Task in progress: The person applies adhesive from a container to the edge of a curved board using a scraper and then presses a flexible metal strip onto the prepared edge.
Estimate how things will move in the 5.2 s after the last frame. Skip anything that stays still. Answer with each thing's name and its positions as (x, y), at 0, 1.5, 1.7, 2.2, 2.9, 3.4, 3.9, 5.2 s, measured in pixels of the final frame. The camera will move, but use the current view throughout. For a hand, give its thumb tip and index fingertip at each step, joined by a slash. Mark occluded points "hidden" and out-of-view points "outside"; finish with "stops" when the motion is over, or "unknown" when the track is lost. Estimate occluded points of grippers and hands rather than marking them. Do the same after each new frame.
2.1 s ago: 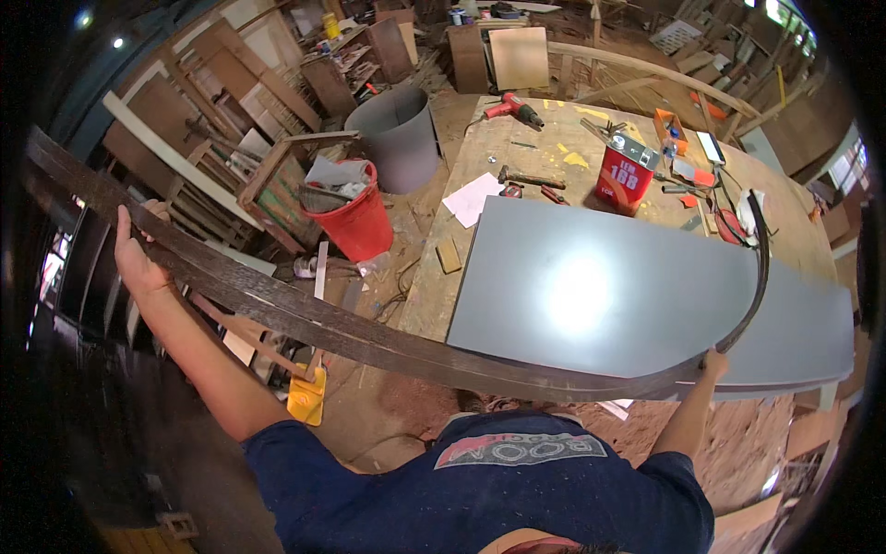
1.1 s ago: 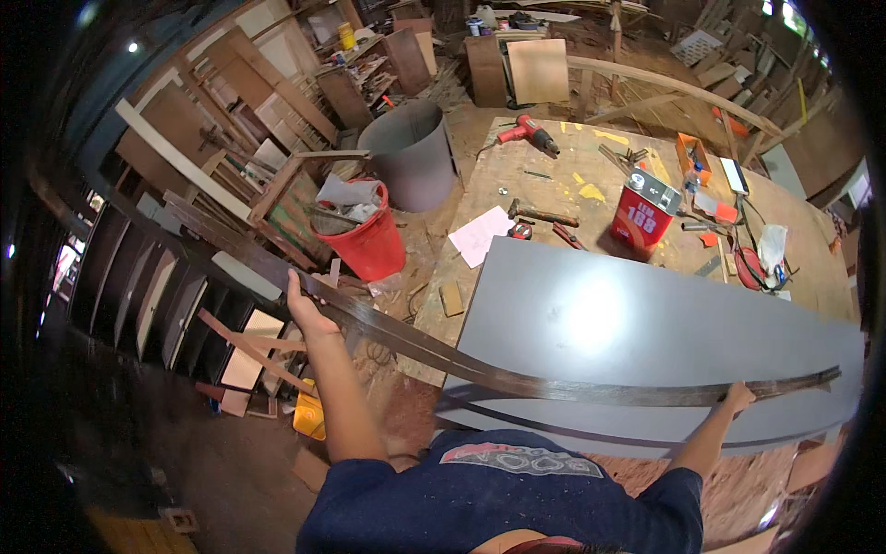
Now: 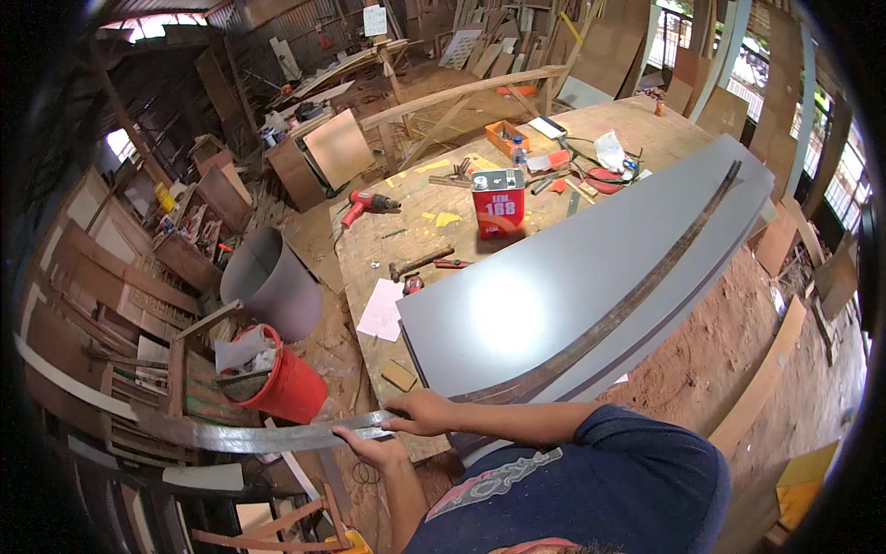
long dark brown flexible edging strips: (526, 384) (548, 375) (551, 376) (569, 375) (570, 373) (569, 375) (560, 385) (546, 403)
left hand: (330, 428)/(340, 414) (312, 435)/(322, 438) (303, 434)/(316, 438) (329, 422)/(351, 420) (342, 427)/(352, 426) (283, 401)/(286, 396) (289, 430)/(289, 416) (285, 431)/(278, 415)
right hand: (386, 425)/(388, 410) (425, 410)/(427, 407) (432, 410)/(430, 406) (362, 414)/(350, 393) (353, 400)/(348, 382) (336, 413)/(334, 394) (311, 435)/(297, 416) (297, 419)/(285, 401)

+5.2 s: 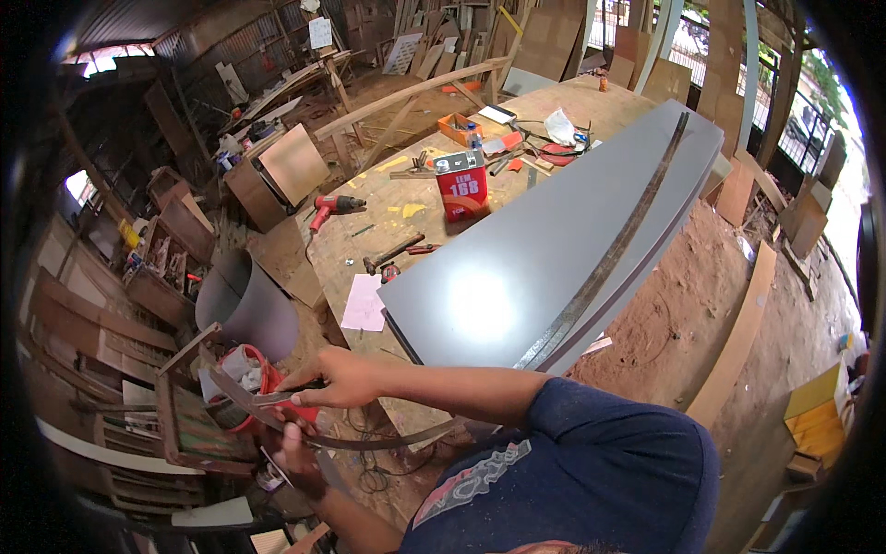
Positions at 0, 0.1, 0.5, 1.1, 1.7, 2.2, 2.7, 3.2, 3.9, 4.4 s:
long dark brown flexible edging strips: (544, 346) (525, 355) (492, 390) (497, 390) (499, 392) (497, 394) (499, 387) (541, 353) (553, 331) (558, 332)
short dark strip offcut: hidden hidden hidden hidden hidden hidden hidden (279, 290) (483, 292) (494, 288)
left hand: (289, 427)/(278, 412) (250, 433)/(264, 411) (242, 428)/(241, 415) (253, 435)/(258, 429) (241, 435)/(256, 436) (250, 439)/(262, 436) (234, 461)/(235, 443) (302, 425)/(307, 423) (234, 461)/(254, 440) (238, 471)/(255, 445)
right hand: (301, 406)/(285, 391) (285, 427)/(271, 409) (283, 428)/(269, 404) (256, 422)/(258, 418) (261, 420)/(266, 417) (272, 410)/(278, 410) (269, 350)/(268, 350) (290, 317)/(290, 327) (489, 322)/(503, 301) (552, 328)/(580, 310)

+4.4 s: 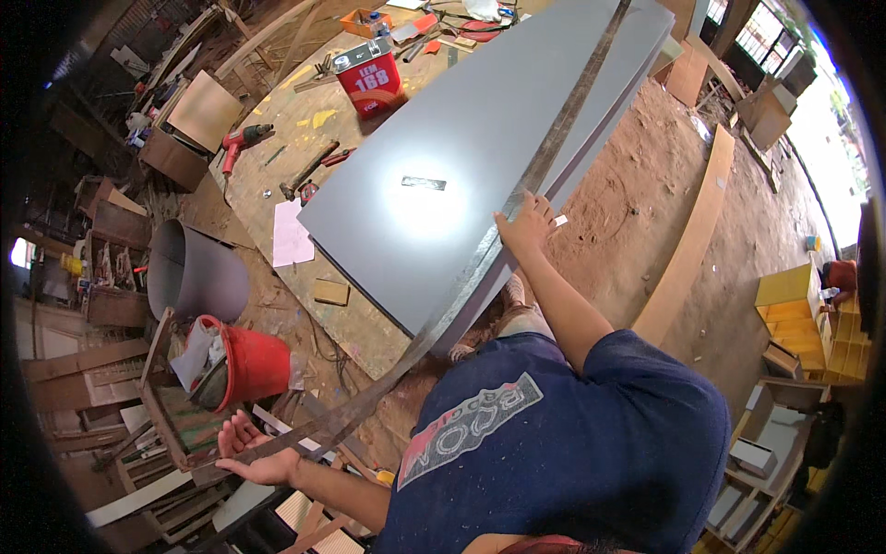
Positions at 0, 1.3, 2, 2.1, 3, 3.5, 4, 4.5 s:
long dark brown flexible edging strips: (505, 222) (539, 204) (536, 223) (534, 217) (519, 171) (527, 166) (534, 167) (535, 175)
left hand: (219, 467)/(222, 432) (315, 362)/(321, 354) (348, 307)/(316, 284) (354, 301)/(345, 278) (323, 404)/(306, 398) (301, 417)/(292, 423) (323, 398)/(312, 403) (343, 383)/(329, 387)
right hand: (500, 215)/(529, 191) (580, 146)/(586, 148) (593, 140)/(603, 141) (579, 142)/(585, 145) (527, 152)/(529, 158) (534, 157)/(556, 146) (541, 145)/(559, 123) (542, 143)/(564, 119)

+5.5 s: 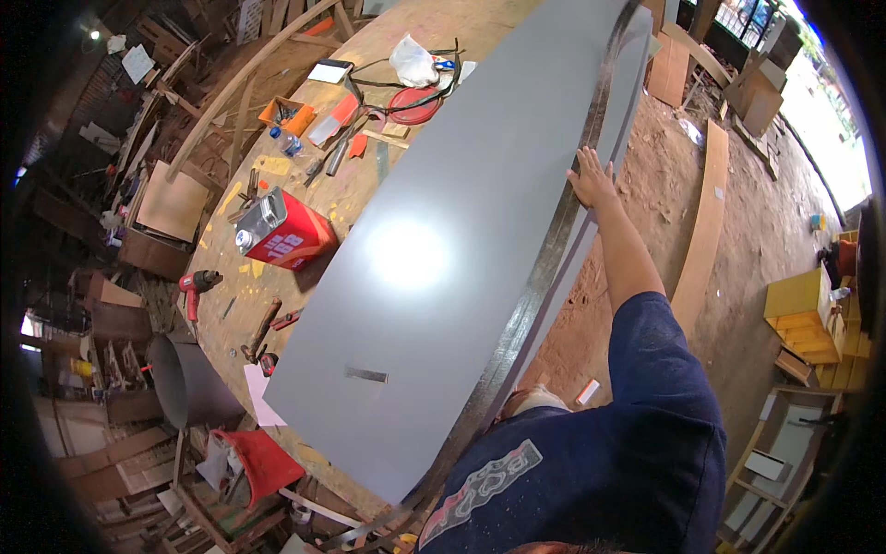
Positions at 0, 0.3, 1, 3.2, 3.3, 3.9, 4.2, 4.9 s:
long dark brown flexible edging strips: (543, 277) (546, 254) (556, 260) (466, 384) (467, 383) (521, 327) (545, 238) (572, 175)
left hand: (335, 513)/(320, 516) (336, 509)/(320, 512) (339, 503)/(321, 507) (381, 485)/(369, 479) (381, 487)/(366, 481) (512, 398)/(509, 377) (531, 280)/(523, 275) (492, 276)/(481, 281)
right hand: (570, 170)/(581, 149) (573, 158)/(584, 144) (571, 165)/(587, 147) (490, 340)/(507, 298) (490, 340)/(507, 298) (490, 348)/(501, 309) (498, 350)/(490, 324) (592, 135)/(591, 130)

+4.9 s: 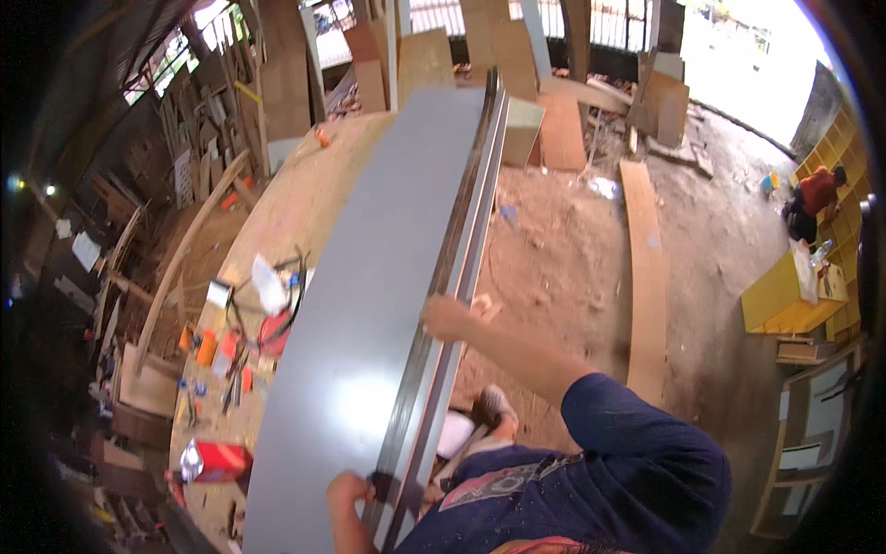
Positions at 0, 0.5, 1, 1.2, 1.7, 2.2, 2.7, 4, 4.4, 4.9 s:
long dark brown flexible edging strips: (415, 381) (451, 272) (453, 213) (456, 206) (471, 153) (472, 132) (479, 119) (481, 100) (482, 100) (485, 114)
left hand: (368, 488)/(362, 492) (457, 221)/(458, 210) (446, 213)/(447, 215) (444, 216)/(443, 223) (466, 125)/(464, 124) (482, 116)/(476, 109) (482, 113)/(477, 113) (486, 108)/(477, 108) stops
right hand: (421, 334)/(423, 322) (430, 334)/(415, 329) (469, 144)/(467, 141) (470, 123)/(472, 119) (475, 118)/(475, 119) (477, 100)/(476, 108) (484, 94)/(482, 95) (483, 83)/(483, 85) (484, 82)/(485, 85) (481, 100)/(485, 105)

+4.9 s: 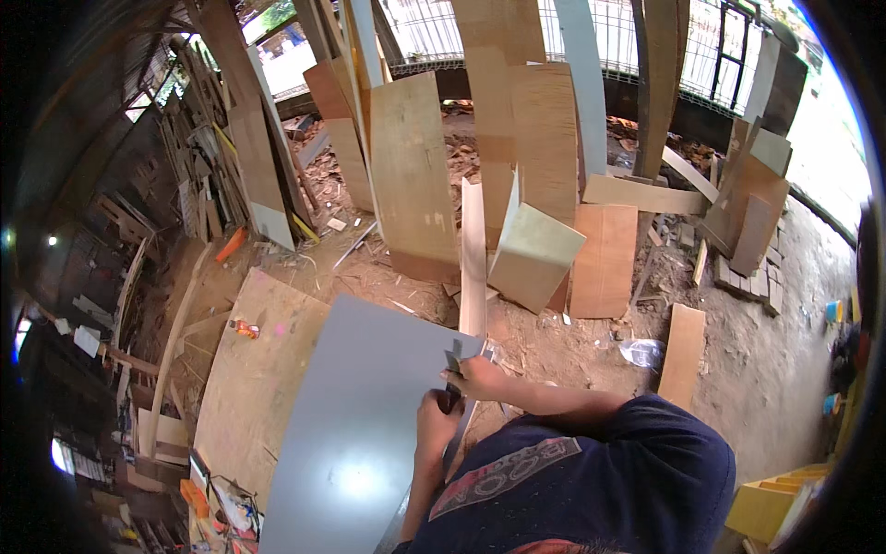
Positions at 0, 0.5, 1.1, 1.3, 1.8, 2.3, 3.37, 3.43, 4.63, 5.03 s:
long dark brown flexible edging strips: (440, 429) (403, 480) (404, 499) (402, 497) (402, 489) (394, 509) (378, 521) (378, 522) (364, 545) outside
left hand: (462, 401)/(449, 396) (450, 420)/(435, 411) (451, 423)/(437, 418) (444, 434)/(430, 431) (429, 461)/(416, 457) (435, 454)/(422, 445) (389, 530)/(377, 527) (390, 531)/(377, 527) (377, 548)/outside outside
right hand: (445, 382)/(455, 379) (447, 348)/(450, 361) (434, 400)/(447, 398) (439, 374)/(457, 379) (454, 345)/(452, 345) (422, 407)/(422, 409) (437, 321)/(440, 321) (435, 319)/(439, 319) (410, 404)/(410, 401) (411, 395)/(412, 393)

